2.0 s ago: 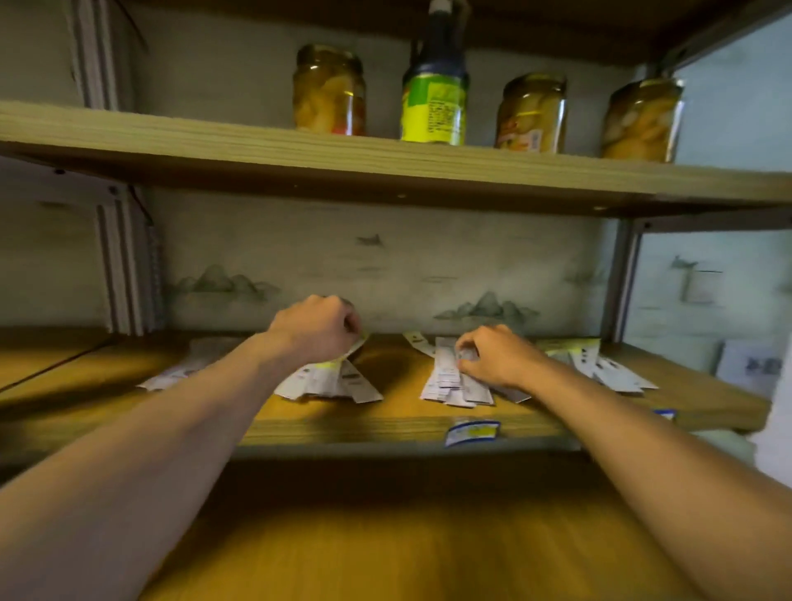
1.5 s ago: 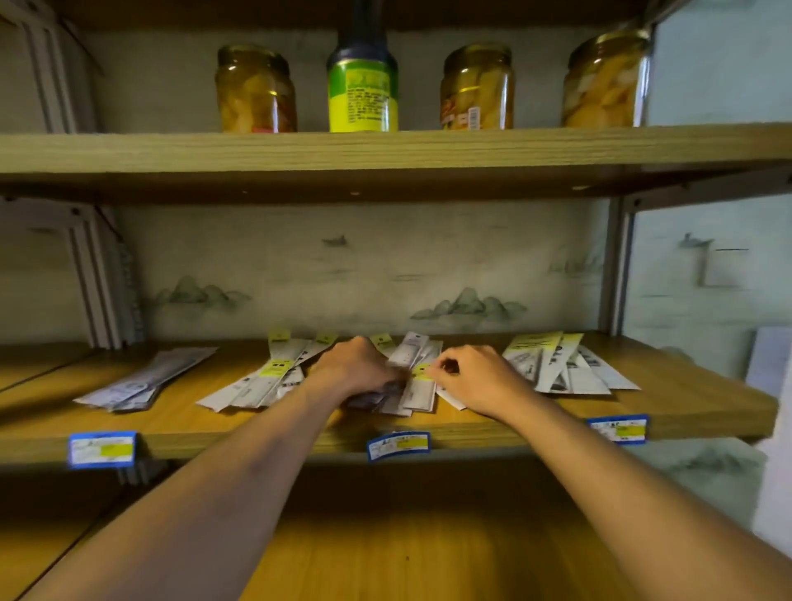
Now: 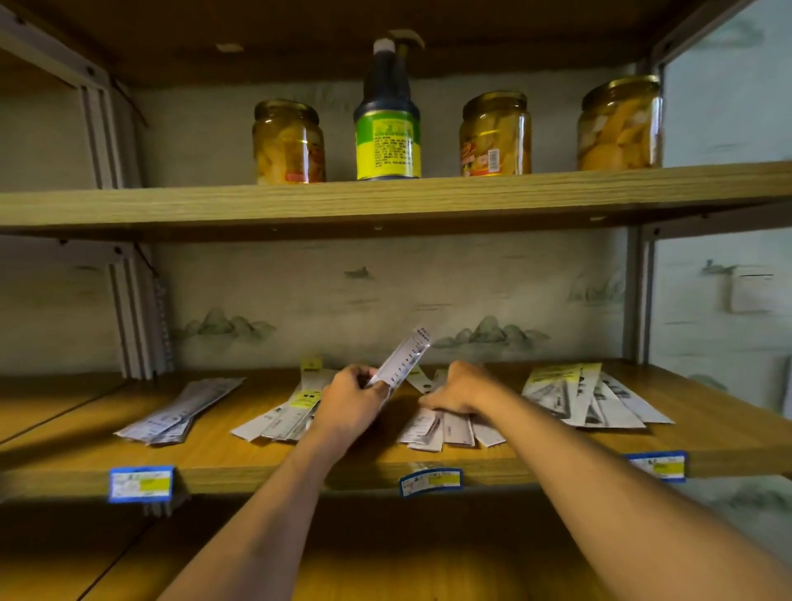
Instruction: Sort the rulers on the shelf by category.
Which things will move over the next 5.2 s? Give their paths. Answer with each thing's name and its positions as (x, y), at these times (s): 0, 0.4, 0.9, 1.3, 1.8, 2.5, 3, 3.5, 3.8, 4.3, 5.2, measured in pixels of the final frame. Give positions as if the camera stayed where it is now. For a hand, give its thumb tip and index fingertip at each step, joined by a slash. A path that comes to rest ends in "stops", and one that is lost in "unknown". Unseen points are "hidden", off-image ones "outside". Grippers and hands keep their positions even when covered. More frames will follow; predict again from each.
white packaged ruler: (397, 364) (405, 363) (369, 352) (187, 377) hidden hidden hidden hidden hidden hidden hidden
white packaged ruler: (457, 421) (456, 388) (461, 357) (300, 366) (182, 389) hidden hidden hidden hidden hidden hidden
packaged ruler with yellow band: hidden hidden hidden hidden (467, 416) (467, 416) (467, 416) (475, 389) (466, 380) (464, 378) (425, 353)
yellow-topped packaged ruler: hidden hidden hidden hidden (422, 383) (422, 383) (422, 383) (422, 383) (442, 410) (430, 388) (316, 402)
left hand: (384, 378)/(380, 371) (399, 380)/(390, 373) (366, 371)/(355, 350) (178, 397)/(174, 383) (142, 374)/(149, 383) (259, 371)/(265, 369) (427, 397)/(417, 400) (462, 381)/(412, 391) (438, 397)/(420, 400) (431, 406)/(411, 400) (314, 373)/(312, 381)
right hand: (419, 400)/(445, 392) (444, 371)/(449, 360) (457, 343)/(460, 333) (295, 345)/(301, 334) (172, 378)/(202, 370) (334, 378)/(345, 371) (439, 398)/(457, 390) (458, 373)/(471, 356) (449, 364)/(456, 360) (448, 362)/(455, 357) (412, 342)/(422, 337)

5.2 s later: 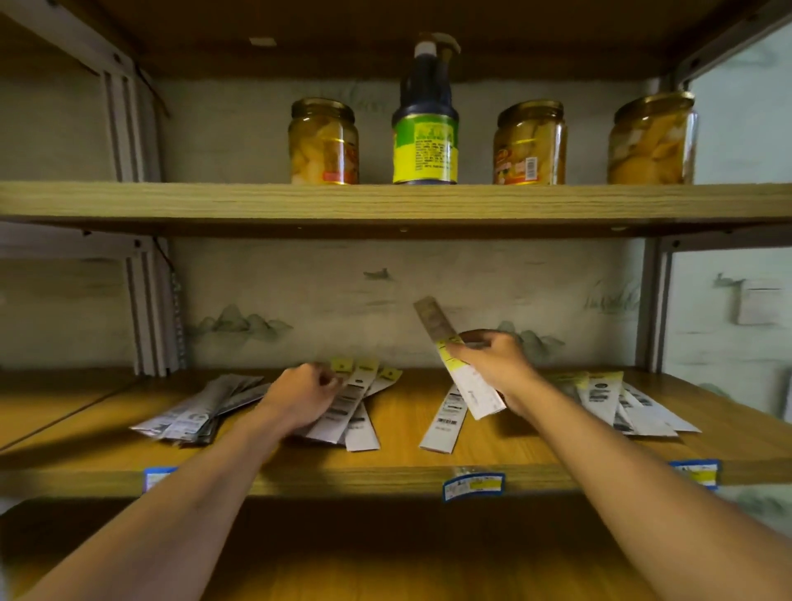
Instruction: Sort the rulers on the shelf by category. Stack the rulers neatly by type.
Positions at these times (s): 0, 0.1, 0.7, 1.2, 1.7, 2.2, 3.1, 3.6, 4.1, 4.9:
pile of yellow-topped packaged rulers: (344, 409) (344, 409) (344, 409) (344, 409) (344, 409) (344, 409) (344, 409) (333, 409) (420, 404) (443, 408)
packaged ruler with yellow band: (458, 357) (430, 367) (356, 404) (360, 406) (360, 406) (360, 406) hidden hidden hidden hidden
yellow-topped packaged ruler: (448, 416) (448, 416) (448, 416) (448, 416) (448, 416) (467, 413) (354, 387) (348, 403) hidden hidden
left hand: (342, 375)/(337, 382) (331, 368)/(328, 379) (316, 382)/(319, 382) (312, 375)/(313, 379) (359, 367)/(365, 365) (325, 377)/(328, 377) (297, 390)/(305, 387) (321, 387)/(327, 392) (416, 388)/(423, 385) (307, 375)/(316, 368)
right hand: (443, 346)/(452, 341) (413, 358)/(425, 353) (332, 387)/(365, 388) (451, 395)/(453, 398) (478, 391)/(483, 390) (456, 418)/(467, 399) (343, 389)/(358, 378) (340, 389)/(355, 393) (422, 395)/(431, 398) (390, 377)/(393, 367)

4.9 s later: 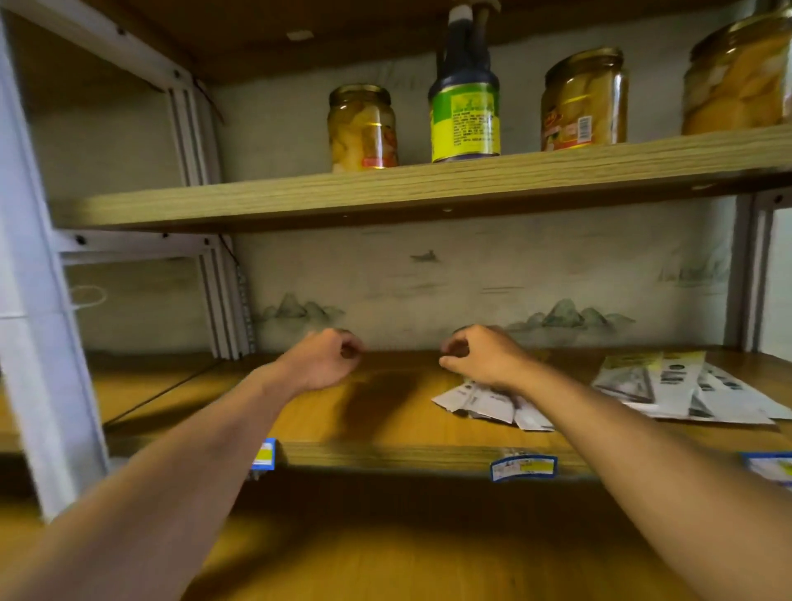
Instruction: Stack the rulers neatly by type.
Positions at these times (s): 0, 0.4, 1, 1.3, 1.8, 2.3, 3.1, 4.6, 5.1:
stack of white packaged rulers: (261, 386) (261, 386) (259, 387) (255, 388) (261, 385) (259, 383) (265, 382) (238, 358) (241, 353)
white packaged ruler: hidden hidden hidden hidden hidden hidden hidden (313, 383) (329, 351)
left hand: (358, 357)/(366, 350) (274, 371)/(266, 362) (260, 383)/(273, 377) (273, 373)/(267, 382) (275, 394)/(280, 377) (271, 389)/(265, 379) (280, 393)/(270, 380) (249, 351)/(258, 340) (255, 352)/(261, 337)
right hand: (438, 358)/(442, 348) (331, 378)/(338, 368) (292, 382)/(295, 359) (295, 386)/(292, 369) (311, 379)/(303, 369) (308, 380)/(306, 367) (309, 378)/(305, 366) (291, 377)/(322, 370) (316, 332)/(326, 329)

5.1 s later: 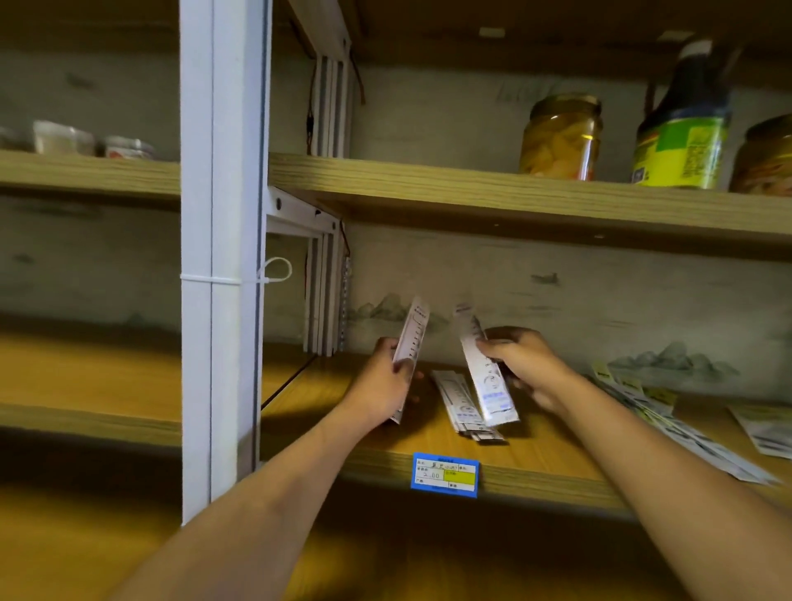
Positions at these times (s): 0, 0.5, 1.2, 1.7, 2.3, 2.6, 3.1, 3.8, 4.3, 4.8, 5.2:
stack of white packaged rulers: (407, 357) (405, 354) (396, 355) (390, 352) (393, 338) (398, 344) (392, 347) (400, 341) (386, 344) (394, 340) (409, 343)
white packaged ruler: (484, 366) (404, 352) hidden hidden hidden hidden hidden hidden hidden hidden hidden
white packaged ruler: hidden hidden (485, 403) (415, 344) hidden hidden hidden hidden hidden hidden hidden
white packaged ruler: hidden hidden hidden hidden (458, 401) (471, 404) (484, 379) (410, 344) hidden hidden hidden
white packaged ruler: hidden hidden hidden hidden hidden hidden hidden hidden (486, 409) (461, 337) (418, 344)
left hand: (412, 356)/(407, 340) (410, 344)/(407, 334) (404, 354)/(396, 334) (392, 347)/(397, 328) (395, 347)/(391, 320) (399, 351)/(398, 326) (386, 351)/(395, 325) (404, 354)/(400, 325) (385, 347)/(384, 319) (391, 345)/(388, 315) (415, 351)/(408, 324)
right hand: (475, 344)/(476, 341) (402, 340)/(416, 331) (476, 397)/(479, 391) (417, 351)/(422, 338) (446, 385)/(471, 380) (464, 403)/(480, 400) (496, 378)/(491, 366) (409, 363)/(418, 355) (477, 409)/(481, 400) (459, 345)/(462, 328) (413, 352)/(424, 344)

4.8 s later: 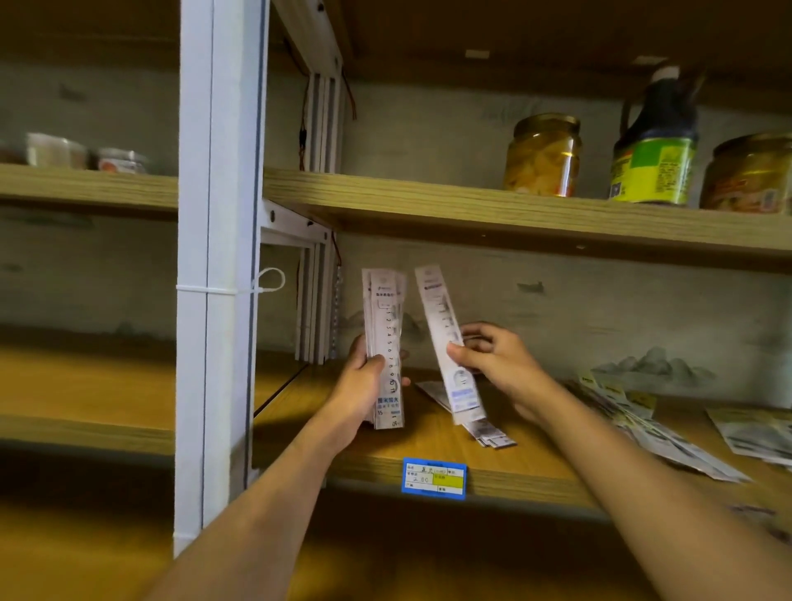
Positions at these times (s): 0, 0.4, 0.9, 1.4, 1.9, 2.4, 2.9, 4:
stack of white packaged rulers: (385, 348) (400, 350) (397, 348) (389, 351) (401, 342) (394, 343) (399, 343) (406, 342)
white packaged ruler: (449, 344) (408, 351) hidden hidden hidden hidden hidden hidden
white packaged ruler: hidden hidden (467, 412) (485, 342) (416, 334) hidden hidden hidden
white packaged ruler: hidden hidden hidden (469, 415) (469, 415) (469, 415) (477, 413) (428, 342)
left hand: (381, 353)/(379, 323) (405, 358)/(399, 332) (394, 361)/(394, 333) (387, 356)/(386, 330) (400, 361)/(403, 330) (400, 372)/(390, 333) (403, 373)/(394, 334) (406, 362)/(410, 334)
right hand: (448, 352)/(451, 336) (403, 359)/(414, 351) (457, 411)/(472, 406) (482, 335)/(486, 328) (407, 348)/(423, 339) (447, 384)/(465, 379) (471, 422)/(487, 404) (419, 363)/(421, 355)

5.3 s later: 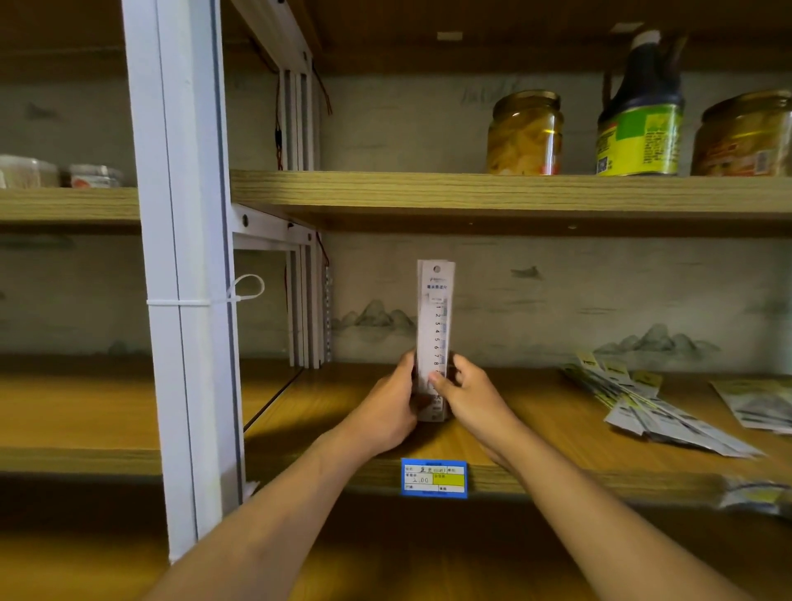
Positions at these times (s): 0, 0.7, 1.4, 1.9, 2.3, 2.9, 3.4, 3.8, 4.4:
stack of white packaged rulers: (433, 340) (423, 389) (430, 394) (428, 395) (432, 396) (428, 397) (426, 396) (421, 396) (447, 387)
left hand: (424, 400)/(427, 345) (381, 352)/(343, 313) (390, 387)/(392, 377) (389, 388)/(387, 378) (388, 390)/(396, 379) (391, 392)/(400, 374) (391, 400)/(398, 379) (382, 401)/(397, 374) (399, 379)/(408, 370)
right hand: (429, 374)/(430, 352) (464, 401)/(446, 363) (452, 398)/(451, 366) (453, 396)/(444, 374) (454, 397)/(441, 375) (450, 398)/(437, 371) (448, 396)/(434, 371) (430, 401)/(420, 366) (439, 385)/(450, 381)

